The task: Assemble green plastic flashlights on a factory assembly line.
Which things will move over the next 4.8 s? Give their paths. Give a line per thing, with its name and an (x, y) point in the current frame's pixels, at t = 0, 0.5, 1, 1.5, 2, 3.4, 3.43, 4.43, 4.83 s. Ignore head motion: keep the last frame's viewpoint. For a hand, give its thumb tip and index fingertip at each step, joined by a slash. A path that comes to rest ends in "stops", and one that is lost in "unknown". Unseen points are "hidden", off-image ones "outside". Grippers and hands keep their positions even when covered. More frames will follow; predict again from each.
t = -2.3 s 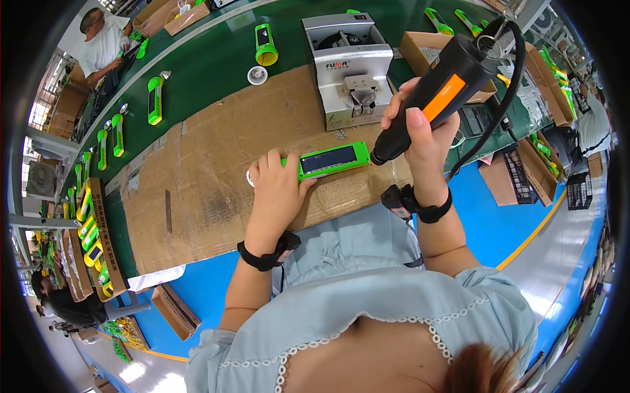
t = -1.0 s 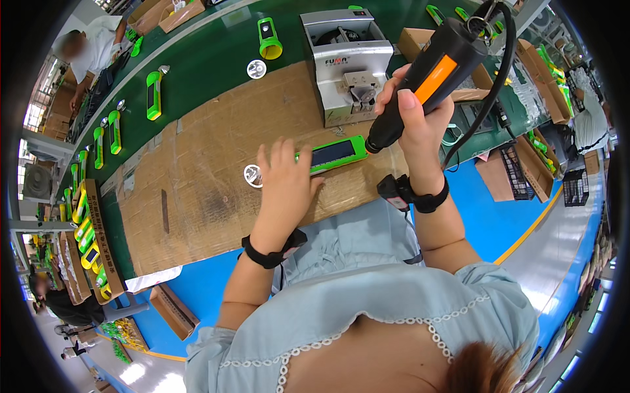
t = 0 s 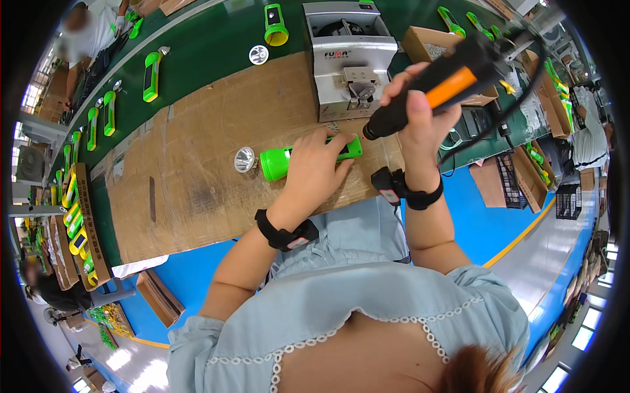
black and orange electric screwdriver: (436, 86) (433, 105) (420, 100) (419, 20) (430, 79) (433, 19) (425, 18) (376, 123) (355, 121)
left hand: (347, 160)/(349, 139) (347, 162)/(349, 139) (349, 159)/(347, 133) (353, 163)/(348, 140) (351, 164)/(346, 140) (310, 173)/(302, 142) (299, 176)/(290, 144) unknown
right hand: (413, 92)/(409, 70) (405, 124)/(401, 90) (401, 124)/(395, 82) (390, 8)/(396, 5) (407, 82)/(400, 59) (401, 6)/(404, 3) (398, 5)/(399, 4) (347, 164)/(344, 97) (323, 158)/(323, 108)

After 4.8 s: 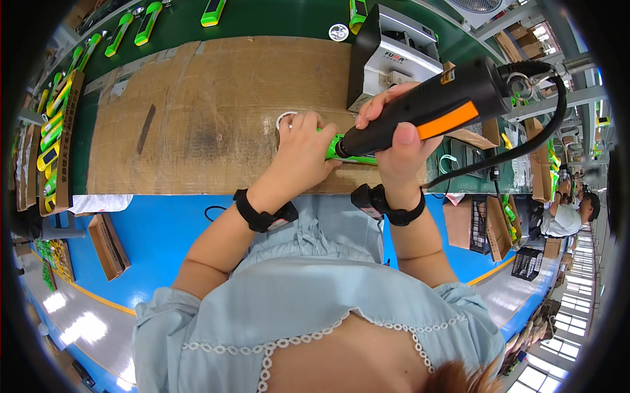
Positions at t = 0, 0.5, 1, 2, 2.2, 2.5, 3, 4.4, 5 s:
black and orange electric screwdriver: (425, 110) (420, 102) (503, 80) (445, 98) (434, 90) (415, 76) (406, 70) (448, 103) (477, 108)
green plastic flashlight: (338, 147) (337, 147) (350, 148) (348, 151) (346, 148) (343, 149) (343, 144) (327, 14) (327, 14)
green plastic flashlight: (148, 24) (148, 24) (148, 24) (148, 24) (148, 24) (148, 24) (148, 24) (166, 20) (191, 96)
green plastic flashlight: (214, 10) (214, 10) (214, 10) (214, 10) (214, 10) (214, 10) (214, 10) (188, 18) (228, 113)
left hand: (335, 162)/(340, 124) (332, 160)/(336, 125) (320, 159)/(331, 131) (306, 158)/(332, 129) (309, 157)/(332, 128) (312, 158)/(331, 130) (315, 155)/(327, 126) (189, 34)/(168, 40) (206, 138)/(197, 127)
right hand: (393, 128)/(395, 91) (382, 117)/(384, 89) (515, 63)/(507, 53) (441, 105)/(424, 71) (415, 92)/(409, 69) (396, 93)/(381, 69) (379, 89)/(369, 60) (435, 131)/(437, 84) (474, 119)/(464, 82)

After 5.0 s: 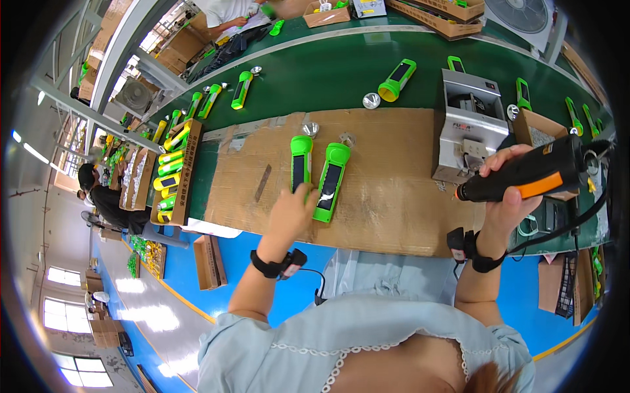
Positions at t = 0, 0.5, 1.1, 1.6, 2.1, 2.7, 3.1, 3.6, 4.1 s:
black and orange electric screwdriver: (522, 175) (557, 137) (525, 125) (511, 242) (497, 235) (539, 207) (526, 123) (514, 193) (498, 177)
green plastic flashlight: (300, 167) (332, 192) (386, 189) (396, 236) (395, 234) (392, 228) (396, 228) (395, 229) hidden
green plastic flashlight: (331, 182) (355, 186) (388, 151) (388, 159) stops
left hand: (314, 199)/(307, 188) (324, 207)/(336, 196) (397, 192)/(393, 167) (419, 239)/(419, 214) stops
right hand: (510, 191)/(514, 146) (540, 133)/(542, 113) (512, 110)/(508, 102) (507, 271)/(509, 204) (486, 258)/(491, 202) (549, 230)/(549, 166) (516, 110)/(516, 104) (512, 201)/(506, 167) (485, 183)/(481, 160)

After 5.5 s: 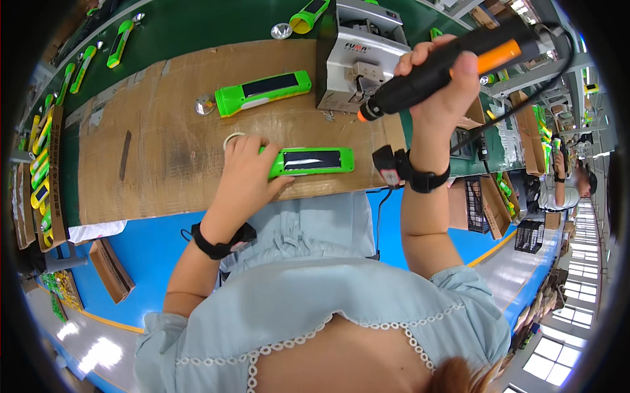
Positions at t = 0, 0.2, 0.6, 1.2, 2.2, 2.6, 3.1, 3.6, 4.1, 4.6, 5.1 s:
black and orange electric screwdriver: (448, 69) (438, 112) (411, 127) (387, 122) (449, 42) (433, 105) (393, 83) (355, 74) (502, 109) (460, 48) (453, 75)
green plastic flashlight: (300, 161) (310, 159) (305, 161) (299, 166) (337, 163) (327, 167) (317, 166) (321, 172) (231, 106) (243, 2) outside
green plastic flashlight: (263, 92) (263, 92) (263, 92) (263, 92) (263, 92) (263, 92) (263, 92) (263, 92) (263, 92) (263, 92) (263, 118)
left hand: (288, 178)/(280, 149) (304, 175)/(298, 147) (308, 176)/(303, 147) (312, 174)/(304, 147) (299, 180)/(305, 147) (298, 177)/(305, 143) (300, 177)/(303, 143) (299, 175)/(300, 146) (192, 140)/(181, 108) (235, 14)/(221, 4) (259, 135)/(268, 108)
right hand: (468, 57)/(431, 39) (463, 141)/(417, 81) (410, 168)/(373, 97) (330, 160)/(342, 104) (437, 30)/(429, 25) (433, 127)/(402, 77) (363, 107)/(347, 77) (323, 100)/(315, 71) (510, 122)/(488, 77) (433, 36)/(437, 29) (453, 84)/(422, 53)

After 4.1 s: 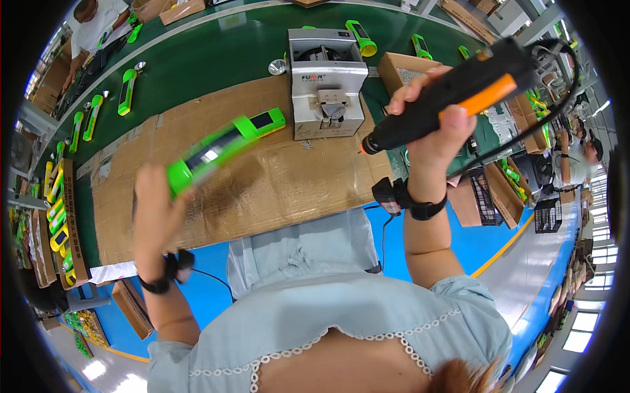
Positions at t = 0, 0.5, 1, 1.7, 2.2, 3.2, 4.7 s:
black and orange electric screwdriver: (451, 98) (401, 50) (391, 82) (373, 107) (356, 109) (386, 54) (399, 142)
green plastic flashlight: (207, 157) (217, 49) (215, 61) stops
green plastic flashlight: (251, 131) (251, 131) (247, 158) (278, 192) stops
left hand: (189, 186)/(175, 160) (213, 60)/(198, 53) (248, 173)/(251, 147) (280, 207)/(285, 178) (282, 204)/(284, 174) stops
right hand: (457, 111)/(433, 70) (368, 49)/(376, 38) (383, 93)/(362, 68) (351, 126)/(346, 97) (337, 126)/(330, 104) (374, 48)/(367, 39) (395, 170)/(383, 119)

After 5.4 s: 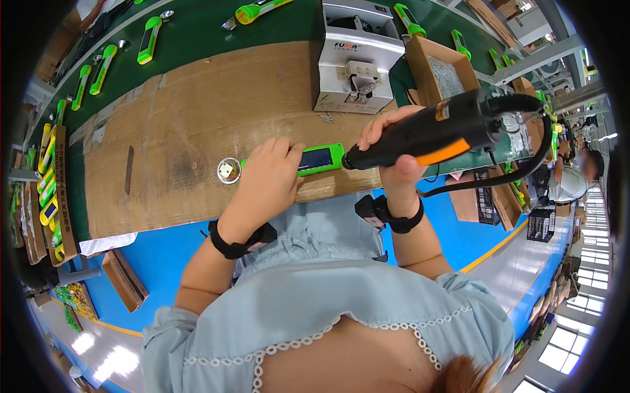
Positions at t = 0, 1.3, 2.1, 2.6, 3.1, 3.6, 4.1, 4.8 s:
black and orange electric screwdriver: (421, 133) (411, 75) (361, 84) (338, 79) (467, 50) (443, 39) (425, 139) (370, 140)
green plastic flashlight: (294, 162) (305, 164) (310, 167) (308, 166) (318, 163) (316, 164) (311, 166) (302, 171)
left hand: (297, 177)/(305, 147) (291, 182)/(285, 155) (303, 180)/(294, 153) (301, 179)/(294, 149) (301, 181)/(295, 152) (299, 183)/(294, 154) stops
right hand: (396, 162)/(393, 113) (461, 62)/(389, 27) (341, 111)/(315, 74) (294, 116)/(297, 80) (498, 36)/(465, 12) (440, 21)/(423, 17) (463, 187)/(386, 101) (318, 194)/(324, 126)

